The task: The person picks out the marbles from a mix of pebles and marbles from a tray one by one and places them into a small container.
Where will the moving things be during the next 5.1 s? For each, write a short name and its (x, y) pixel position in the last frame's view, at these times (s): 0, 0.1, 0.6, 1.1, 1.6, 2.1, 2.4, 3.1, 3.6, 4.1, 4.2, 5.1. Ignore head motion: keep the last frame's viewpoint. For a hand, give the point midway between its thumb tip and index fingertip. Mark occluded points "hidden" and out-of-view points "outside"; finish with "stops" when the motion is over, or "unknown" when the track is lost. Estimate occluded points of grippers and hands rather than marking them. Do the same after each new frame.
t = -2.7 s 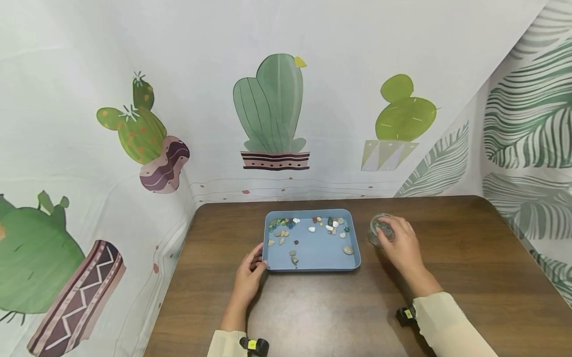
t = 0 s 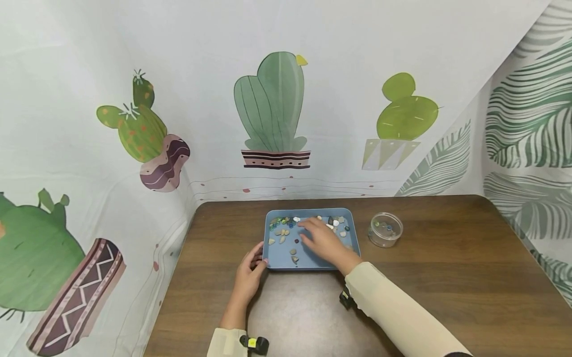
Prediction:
blue glass marble: (291, 224) (291, 224) (291, 226) (291, 227) (291, 230) (294, 230) (298, 229) (315, 225) (333, 223) (355, 224) (361, 224) (387, 227)
right hand: (301, 231) (299, 231) (294, 230) (292, 232) (293, 235) (296, 234) (299, 230) (316, 227) (336, 225) (358, 227) (365, 226) (393, 228)

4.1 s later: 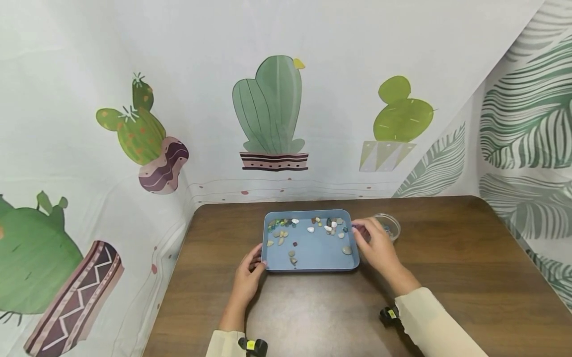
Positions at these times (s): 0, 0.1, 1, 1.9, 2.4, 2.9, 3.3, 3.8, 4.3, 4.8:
blue glass marble: (353, 225) (359, 225) (385, 227) hidden hidden hidden hidden hidden hidden hidden
right hand: (356, 228) (363, 227) (390, 229) (391, 224) (381, 226) (364, 228) (350, 232) (330, 234) (313, 234) (302, 232)

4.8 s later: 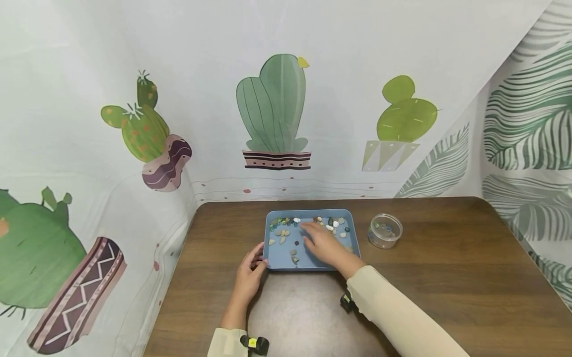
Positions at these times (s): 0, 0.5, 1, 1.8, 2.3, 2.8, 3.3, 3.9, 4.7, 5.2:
dark teal glass marble: (296, 224) (296, 224) (295, 225) (296, 225) (296, 226) (296, 226) (300, 226) (312, 225) (340, 224) (359, 222)
right hand: (304, 231) (299, 229) (297, 228) (298, 230) (298, 231) (298, 229) (301, 227) (313, 227) (343, 225) (363, 224)

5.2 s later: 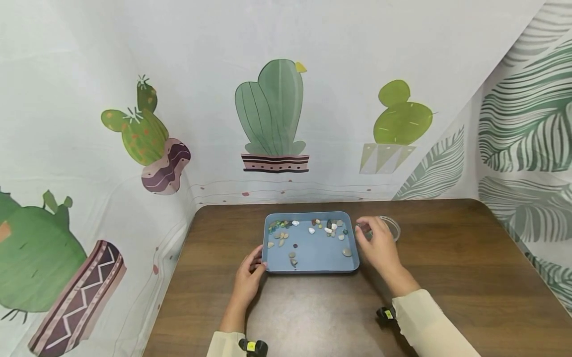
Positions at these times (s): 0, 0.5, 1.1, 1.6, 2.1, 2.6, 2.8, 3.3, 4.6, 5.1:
dark teal glass marble: (357, 224) (371, 225) (385, 228) hidden hidden hidden hidden hidden hidden hidden
right hand: (361, 226) (376, 227) (390, 230) (387, 228) (385, 228) (379, 231) (375, 232) (360, 234) (319, 238) (307, 238)

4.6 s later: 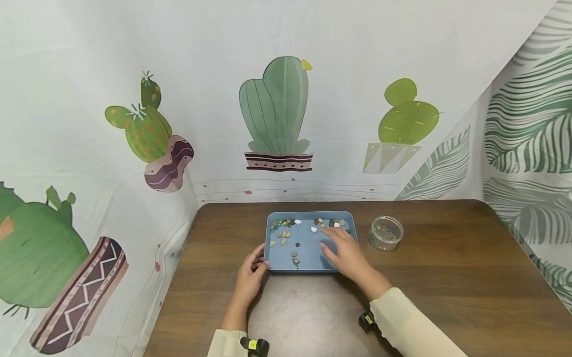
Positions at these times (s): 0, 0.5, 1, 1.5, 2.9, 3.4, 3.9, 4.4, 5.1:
green glass marble: (289, 222) (289, 222) (289, 222) (289, 222) (289, 222) (288, 222) (289, 223) (293, 225) (300, 227)
right hand: (322, 238) (310, 238) (298, 238) (294, 233) (290, 230) (292, 229) (292, 228) (294, 229) (302, 230)

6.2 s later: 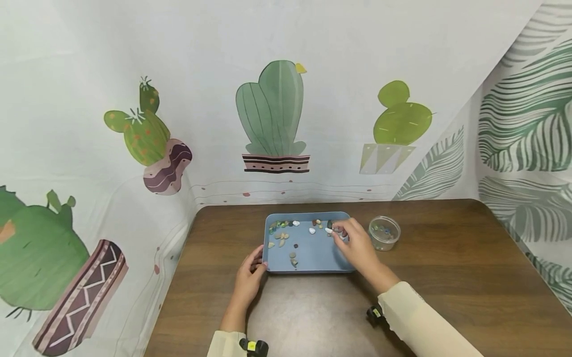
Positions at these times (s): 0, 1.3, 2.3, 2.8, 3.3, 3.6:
green glass marble: (333, 229) (381, 227) (376, 227) (376, 227) hidden hidden
right hand: (336, 232) (385, 228) (392, 224) (389, 225) (381, 225) (374, 226)

